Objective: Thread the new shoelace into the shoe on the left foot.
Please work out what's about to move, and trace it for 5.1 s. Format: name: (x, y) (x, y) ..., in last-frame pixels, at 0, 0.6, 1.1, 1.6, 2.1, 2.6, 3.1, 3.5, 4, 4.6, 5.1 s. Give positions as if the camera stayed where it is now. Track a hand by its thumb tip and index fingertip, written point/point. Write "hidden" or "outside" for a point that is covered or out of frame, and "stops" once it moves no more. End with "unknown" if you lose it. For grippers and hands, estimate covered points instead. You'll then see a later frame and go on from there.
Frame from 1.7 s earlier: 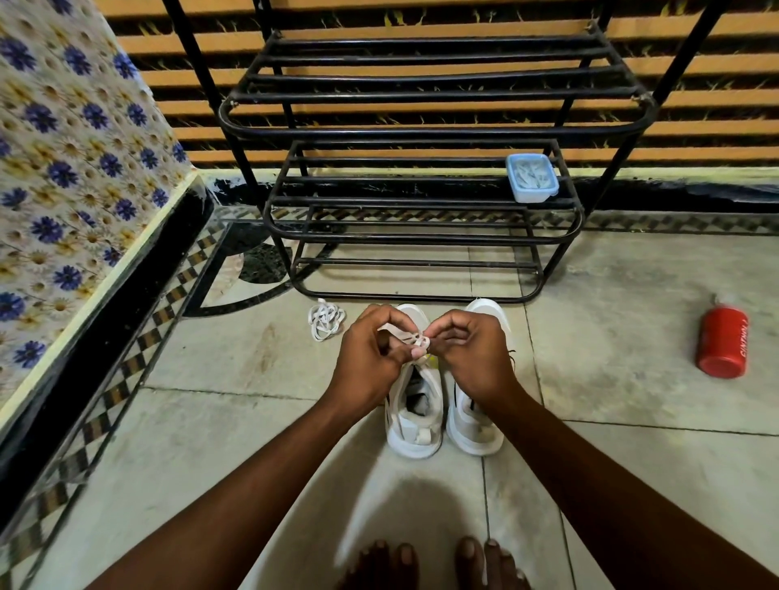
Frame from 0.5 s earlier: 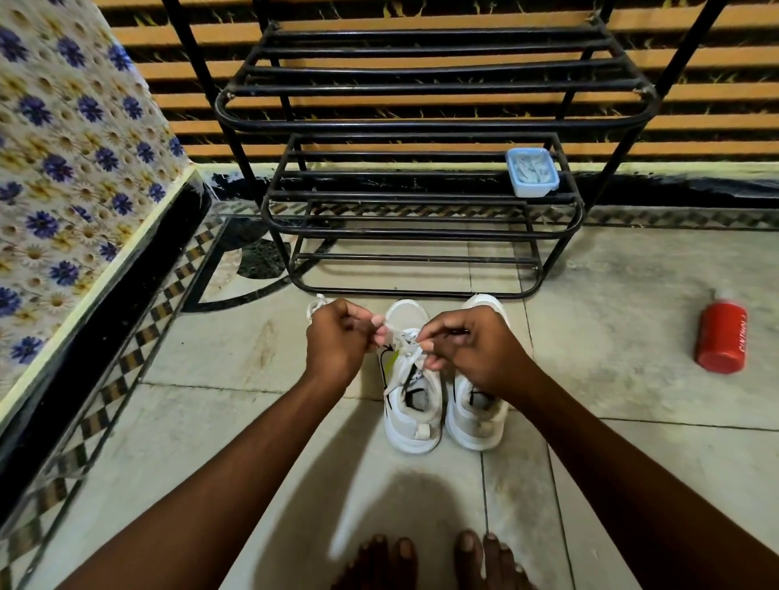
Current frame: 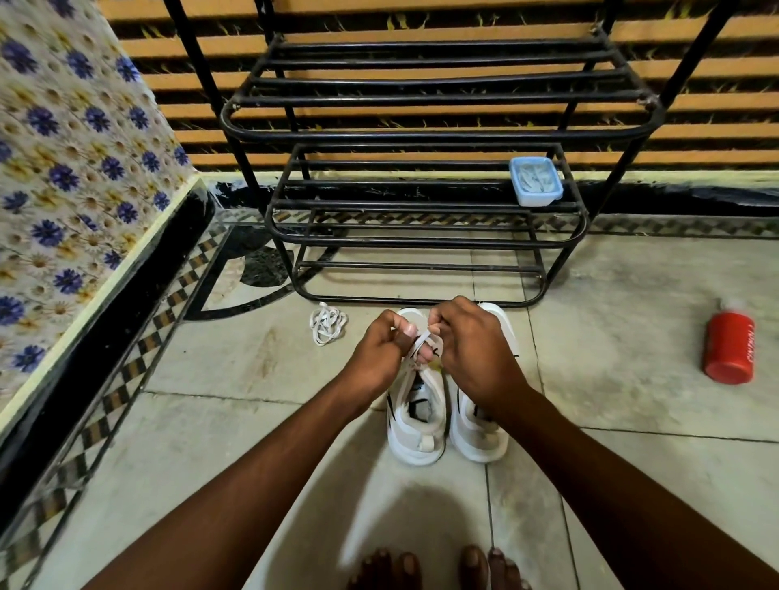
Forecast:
white shoelace: (424, 344) (419, 339) (413, 340) (411, 338) (416, 356) (417, 363) (412, 364) (410, 364) (411, 361) (406, 355) (386, 349)
white sneaker with lime accents: (416, 399) (416, 399) (416, 399) (416, 399) (416, 399) (416, 399) (416, 399) (416, 399) (416, 399) (407, 378) (402, 380)
left hand: (412, 326)/(413, 333) (422, 350)/(415, 352) (392, 342)/(410, 332) (385, 339)/(387, 327) (358, 368)/(362, 362) (342, 379)/(346, 381) (336, 386)/(338, 385) (335, 388)/(338, 385) (359, 371)/(363, 369) (397, 386)/(390, 362) (338, 363)/(345, 357)
right hand: (439, 337)/(432, 333) (434, 338)/(422, 331) (430, 340)/(427, 332) (435, 338)/(434, 327) (477, 358)/(474, 352) (477, 373)/(477, 371) (474, 369)/(474, 371) (474, 371)/(476, 371) (459, 368)/(460, 359) (411, 385)/(413, 356) (394, 343)/(397, 333)

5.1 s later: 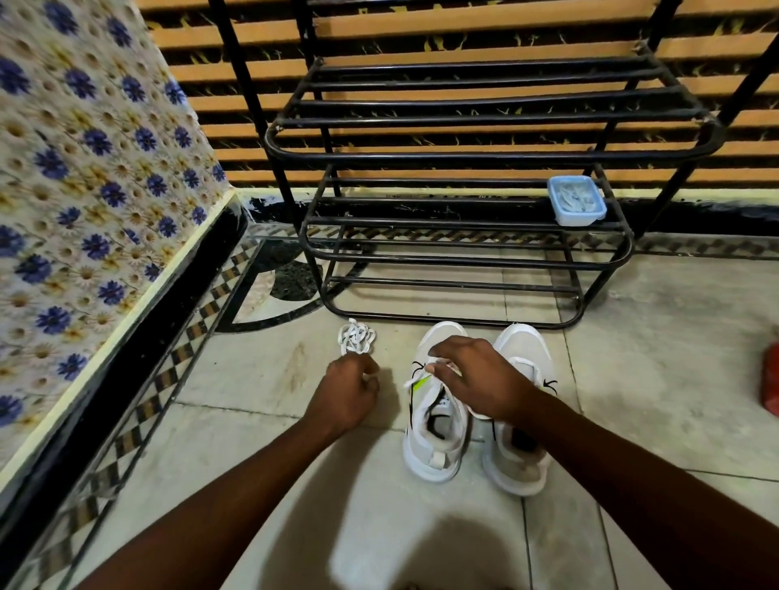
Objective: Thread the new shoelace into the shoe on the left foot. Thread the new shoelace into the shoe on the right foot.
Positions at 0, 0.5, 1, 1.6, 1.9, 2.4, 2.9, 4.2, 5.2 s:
white shoelace: (355, 337) (363, 337) (379, 330) (371, 343) (367, 346) (373, 345) (352, 343) (409, 380) (397, 424)
left hand: (368, 382)/(375, 376) (364, 349)/(362, 346) (373, 310)/(380, 319) (367, 322)/(370, 327) (356, 340)/(359, 345) (374, 358)/(372, 324) (339, 283)/(356, 281) (410, 376)/(423, 368) (402, 405)/(404, 373)
right hand: (428, 364)/(430, 353) (428, 361)/(428, 370) (414, 339)/(395, 283) (405, 316)/(400, 323) (430, 313)/(426, 323) (390, 328)/(386, 335) (363, 343)/(354, 359) (423, 349)/(417, 350) (455, 364)/(452, 372)

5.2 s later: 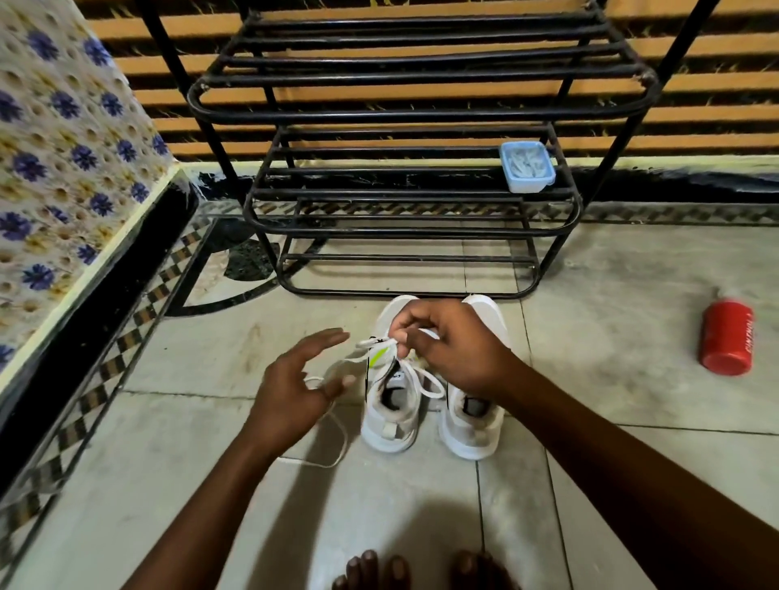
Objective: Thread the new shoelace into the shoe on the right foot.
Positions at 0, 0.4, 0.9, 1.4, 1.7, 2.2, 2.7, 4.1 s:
white shoelace: (337, 395) (324, 402) (329, 413) (352, 418) (438, 427) (452, 419) (439, 429) (427, 426)
left hand: (351, 378)/(352, 346) (315, 376)/(322, 380) (330, 431)/(319, 386) (347, 447)/(340, 441) (436, 463)/(426, 459) (422, 448)/(439, 417) (439, 432)/(420, 428) (464, 323)/(463, 330)
right hand: (400, 333)/(396, 341) (379, 342)/(371, 350) (370, 386)/(349, 385) (397, 376)/(383, 379) (470, 354)/(458, 353) (480, 358)/(476, 353) (475, 356)/(467, 353) (498, 333)/(500, 320)

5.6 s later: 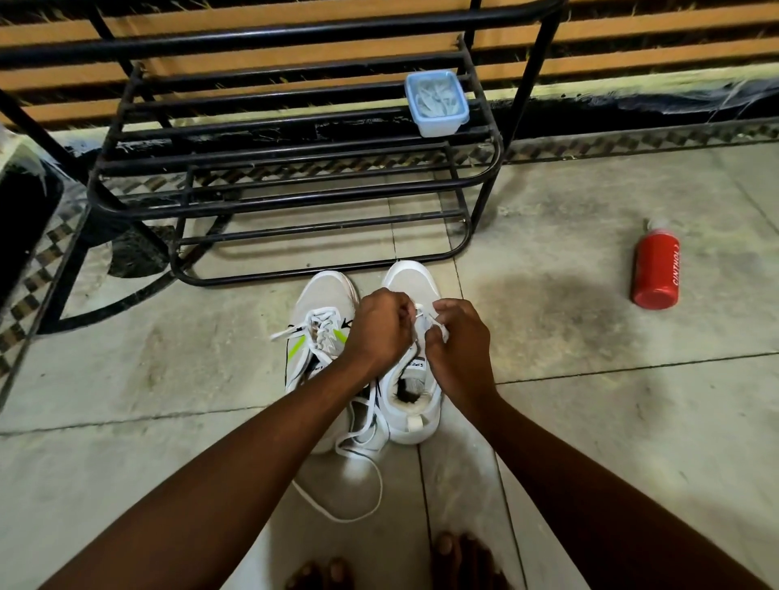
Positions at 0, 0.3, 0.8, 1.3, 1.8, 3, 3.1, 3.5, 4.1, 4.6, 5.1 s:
white shoelace: (365, 432) (364, 432) (363, 436) (365, 432) (365, 435) (419, 313) (416, 313) (461, 305) (412, 278) (410, 242) (427, 294)
left hand: (396, 320)/(413, 327) (408, 319)/(415, 322) (406, 323)/(417, 324) (410, 327)/(418, 322) (407, 316)/(415, 310) (410, 317)/(414, 306) (408, 316)/(414, 306) (412, 318)/(415, 310) (409, 277)/(406, 268) (298, 251)/(298, 255) (301, 275)/(311, 276)
right hand: (437, 330)/(435, 322) (439, 330)/(438, 324) (437, 332)/(436, 324) (432, 333)/(437, 328) (442, 317)/(433, 303) (436, 312)/(437, 298) (440, 313)/(434, 296) (560, 292)/(565, 289) (445, 305)/(423, 267) (469, 240)/(469, 248) (488, 289)/(500, 275)

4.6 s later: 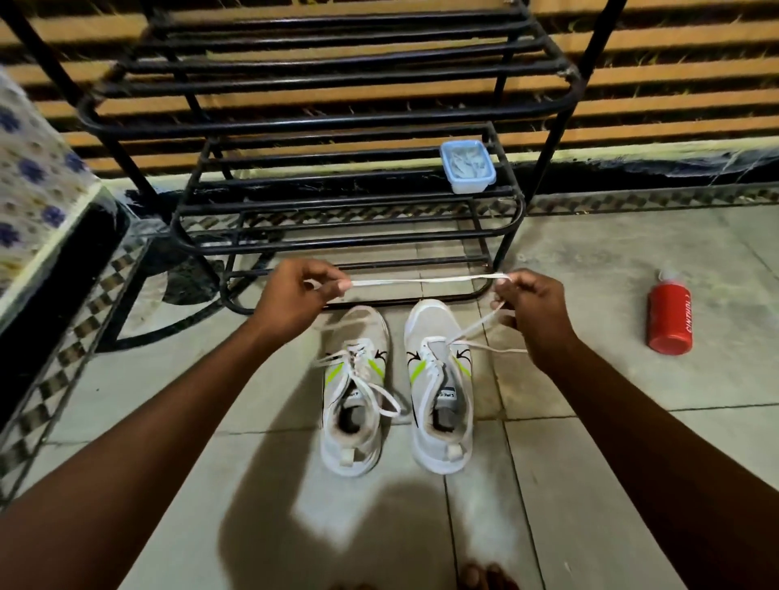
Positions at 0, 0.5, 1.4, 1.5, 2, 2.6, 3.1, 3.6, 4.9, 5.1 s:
white shoelace: (444, 282) (456, 329) (470, 323) (460, 326) (527, 351) (504, 348) (501, 346) (493, 346) (438, 334) (451, 342)
left hand: (345, 286)/(346, 290) (344, 307)/(354, 309) (412, 307)/(426, 305) (423, 316)/(432, 313) (442, 378)/(429, 368) (435, 369)/(422, 358) (426, 366)/(426, 355) (423, 374)/(427, 356) (336, 261)/(338, 261) (412, 352)/(412, 328)
right hand: (496, 282)/(496, 290) (511, 328)/(523, 316) (496, 317)/(505, 305) (469, 336)/(468, 302) (461, 329)/(453, 331) (445, 355)/(442, 356) (438, 345)/(436, 346) (431, 350)/(428, 339) (452, 375)/(448, 366) (450, 373)/(448, 371)

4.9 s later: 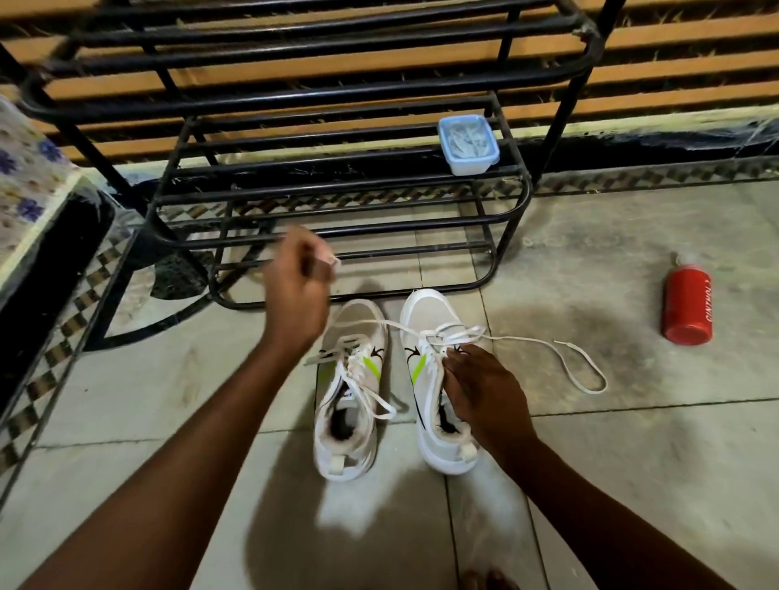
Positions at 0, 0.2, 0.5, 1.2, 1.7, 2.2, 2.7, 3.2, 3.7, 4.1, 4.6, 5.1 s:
white shoelace: (436, 332) (451, 336) (455, 335) (435, 340) (426, 340) (445, 326) (423, 328) (343, 216) (373, 144) (407, 89) (421, 86) (427, 81)
left hand: (323, 254)/(325, 254) (410, 348)/(410, 322) (401, 325)/(408, 321) (326, 247)/(347, 236) (347, 253)/(359, 253) (430, 275)/(425, 286) (418, 219)/(421, 220) outside unknown
right hand: (452, 373)/(448, 363) (449, 371)/(448, 368) (451, 373)/(448, 369) (451, 371)/(448, 368) (456, 361)/(450, 352) (476, 348)/(473, 326) (492, 286)/(489, 296) (517, 181)/(494, 195) (542, 77)/(465, 83) (499, 3)/(492, 36) outside/(530, 24) outside/(513, 19)

